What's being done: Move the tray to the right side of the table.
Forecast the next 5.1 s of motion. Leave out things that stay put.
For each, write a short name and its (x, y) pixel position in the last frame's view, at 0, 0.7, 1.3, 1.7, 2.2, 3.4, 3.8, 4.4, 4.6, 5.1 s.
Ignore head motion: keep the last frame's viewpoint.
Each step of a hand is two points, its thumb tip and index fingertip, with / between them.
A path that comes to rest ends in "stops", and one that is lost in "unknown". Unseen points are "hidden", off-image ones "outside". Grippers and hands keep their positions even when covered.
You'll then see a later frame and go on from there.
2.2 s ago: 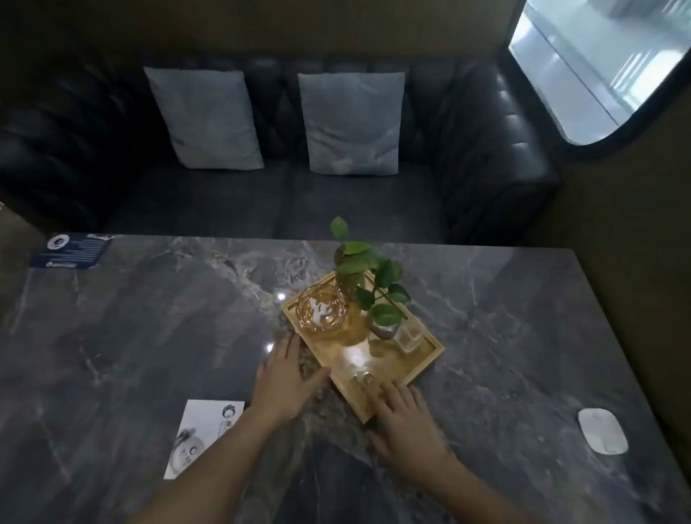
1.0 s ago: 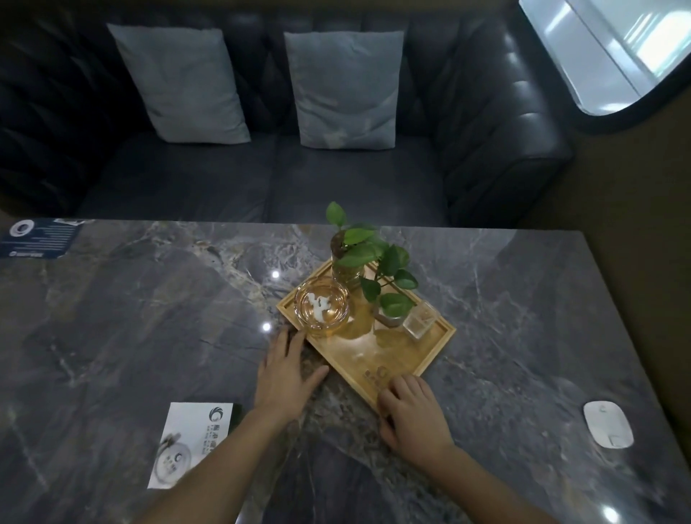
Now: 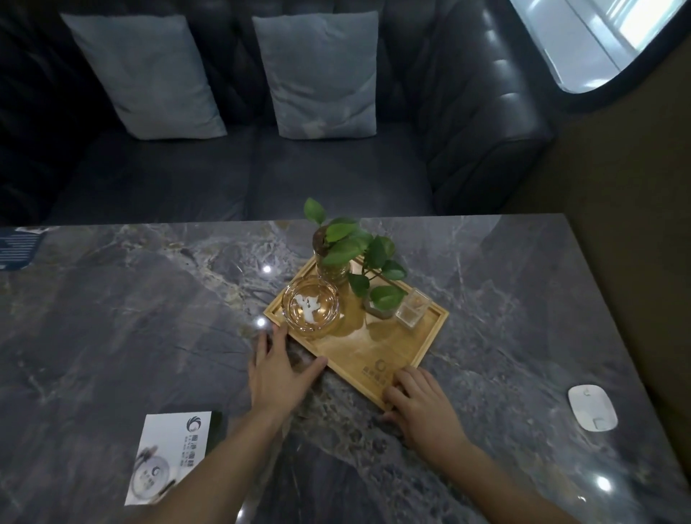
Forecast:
wooden tray with plants and ashtray: (356, 325) (387, 325) (421, 322) (439, 323) (440, 322) (498, 318) (510, 319) (532, 319) (540, 318) (543, 317)
left hand: (326, 353)/(285, 318) (364, 348)/(323, 309) (393, 336)/(361, 291) (407, 325)/(382, 278) (425, 352)/(382, 292) (493, 344)/(457, 275) (504, 343)/(471, 272) (523, 340)/(491, 270) (532, 339)/(499, 270) (535, 337)/(503, 269)
right hand: (382, 414)/(393, 404) (417, 419)/(425, 404) (434, 418)/(446, 406) (429, 423)/(444, 413) (432, 419)/(443, 410) (489, 397)/(497, 391) (499, 397)/(508, 390) (525, 392)/(531, 383) (534, 392)/(541, 384) (538, 390)/(544, 382)

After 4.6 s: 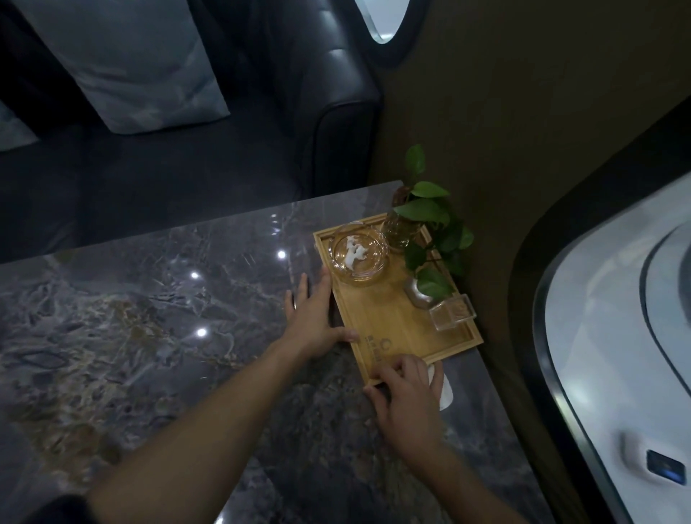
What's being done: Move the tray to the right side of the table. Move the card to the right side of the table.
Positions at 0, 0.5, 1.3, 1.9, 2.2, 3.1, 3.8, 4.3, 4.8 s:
left hand: (364, 332)/(324, 262) (367, 329)/(329, 259) (367, 323)/(335, 255) (299, 415)/(288, 369) (235, 501)/(216, 432) outside outside outside outside
right hand: (367, 391)/(371, 381) (371, 387)/(376, 377) (370, 383)/(374, 373) (328, 438)/(331, 403) (251, 513)/(259, 441) outside outside outside outside

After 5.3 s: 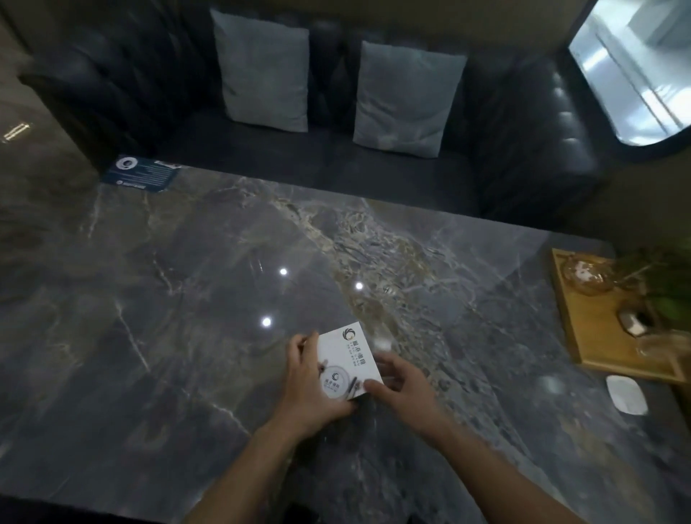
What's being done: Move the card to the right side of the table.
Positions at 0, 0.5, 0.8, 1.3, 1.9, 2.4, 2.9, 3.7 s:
white printed card box: (347, 362) (431, 382) (490, 397) (573, 419) (647, 448) outside outside outside
left hand: (360, 404)/(322, 333) (454, 427)/(417, 349) (523, 446)/(485, 365) (613, 470)/(566, 376) (681, 498)/(642, 405) outside/(672, 413) outside/(684, 412) outside/(690, 425)
right hand: (370, 386)/(369, 360) (455, 410)/(453, 382) (517, 427)/(515, 400) (598, 455)/(604, 417) (670, 493)/(682, 448) outside outside outside

